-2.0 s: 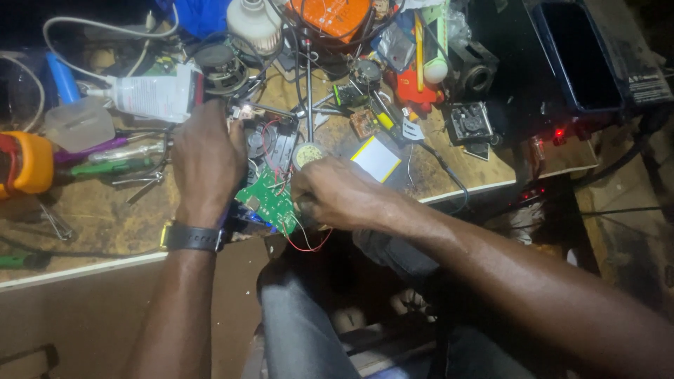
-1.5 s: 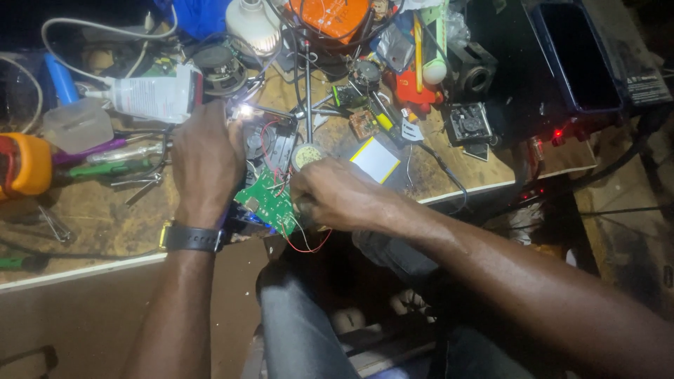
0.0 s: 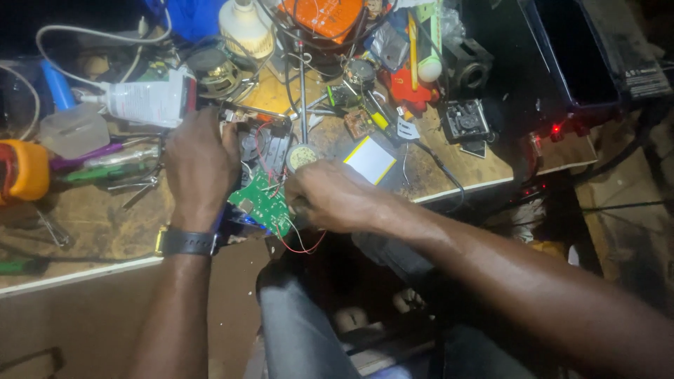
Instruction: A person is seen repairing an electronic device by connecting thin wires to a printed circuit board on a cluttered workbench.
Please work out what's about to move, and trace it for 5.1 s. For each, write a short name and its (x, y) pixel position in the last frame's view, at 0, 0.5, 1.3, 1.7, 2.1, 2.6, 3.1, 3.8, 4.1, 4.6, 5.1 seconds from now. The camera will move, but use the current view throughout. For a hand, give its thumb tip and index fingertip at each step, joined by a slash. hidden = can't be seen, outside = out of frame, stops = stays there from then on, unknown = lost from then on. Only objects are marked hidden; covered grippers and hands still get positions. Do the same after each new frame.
left hand: (235, 130)/(219, 130) (237, 132)/(217, 135) (210, 212)/(199, 198) (272, 256)/(267, 250) (269, 249)/(276, 253) (286, 247)/(293, 243) (287, 247)/(289, 245) (289, 247)/(292, 245) (288, 248)/(291, 246) (288, 246)/(291, 245) (284, 246)/(287, 242)
right hand: (303, 206)/(299, 209) (303, 208)/(309, 215) (311, 190)/(305, 204) (310, 201)/(303, 205) (308, 202)/(299, 204) (300, 188)/(303, 197) (317, 188)/(303, 201) (291, 192)/(292, 207) (280, 189)/(286, 207) (278, 184)/(280, 200) (270, 198)/(282, 204)

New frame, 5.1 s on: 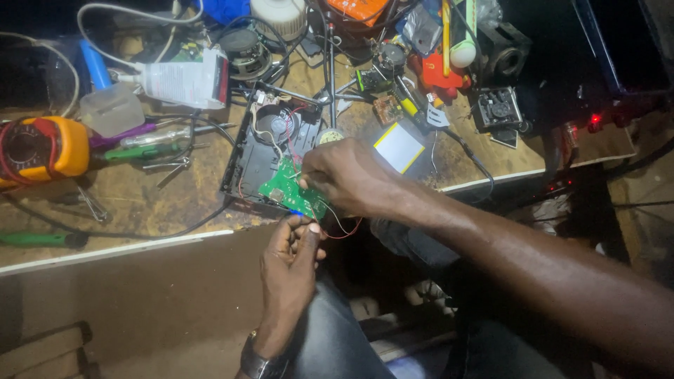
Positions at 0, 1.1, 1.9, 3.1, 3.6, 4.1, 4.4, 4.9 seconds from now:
right hand: (300, 178)/(312, 184) (315, 164)/(318, 179) (314, 171)/(318, 181) (314, 168)/(317, 181) (304, 176)/(307, 186) (315, 181)/(317, 193) (320, 184)/(319, 193) (311, 186)/(320, 195)

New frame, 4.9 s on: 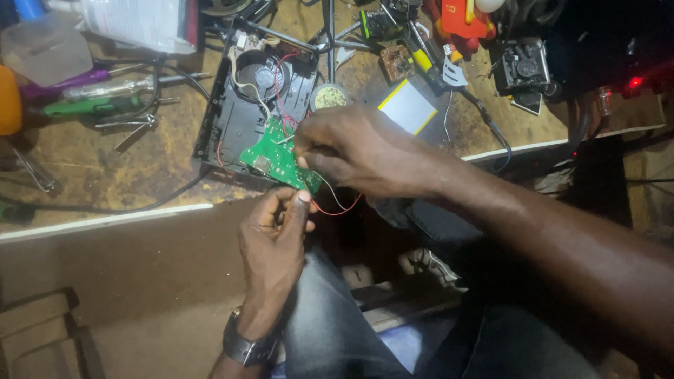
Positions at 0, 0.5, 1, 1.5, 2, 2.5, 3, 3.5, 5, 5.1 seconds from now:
right hand: (304, 155)/(315, 166) (306, 158)/(312, 166) (289, 160)/(301, 162) (294, 157)/(309, 163) (325, 163)/(328, 166) (331, 167)/(333, 172) (337, 132)/(337, 148) (342, 145)/(339, 156) (341, 162)/(340, 168) (341, 159)/(340, 164)

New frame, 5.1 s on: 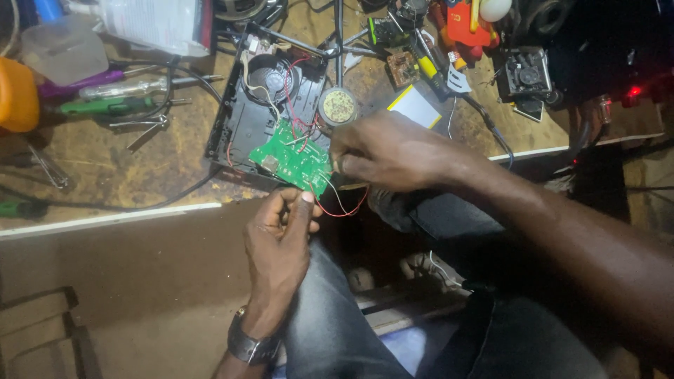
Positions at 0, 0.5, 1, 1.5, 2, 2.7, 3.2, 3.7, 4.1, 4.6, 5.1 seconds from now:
right hand: (346, 162)/(345, 167) (343, 169)/(342, 174) (340, 171)/(345, 175) (341, 170)/(343, 176) (341, 169)/(344, 173) (340, 170)/(343, 173) (337, 169)/(337, 174) (333, 164)/(337, 167) (329, 172)/(330, 176) (326, 162)/(330, 165) (318, 165)/(326, 176)

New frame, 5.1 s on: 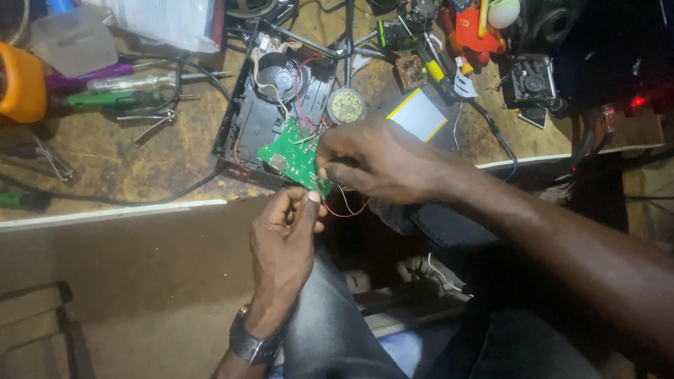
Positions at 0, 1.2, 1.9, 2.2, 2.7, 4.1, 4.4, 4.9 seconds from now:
left hand: (313, 194)/(321, 199) (312, 195)/(319, 199) (310, 199)/(321, 200) (312, 199)/(318, 198) (313, 197)/(318, 198) (304, 200)/(317, 202) stops
right hand: (327, 164)/(334, 175) (317, 174)/(325, 178) (317, 164)/(327, 173) (314, 160)/(321, 163) (307, 163)/(317, 169) (295, 148)/(289, 145) (290, 146)/(285, 147) (295, 151)/(290, 152)

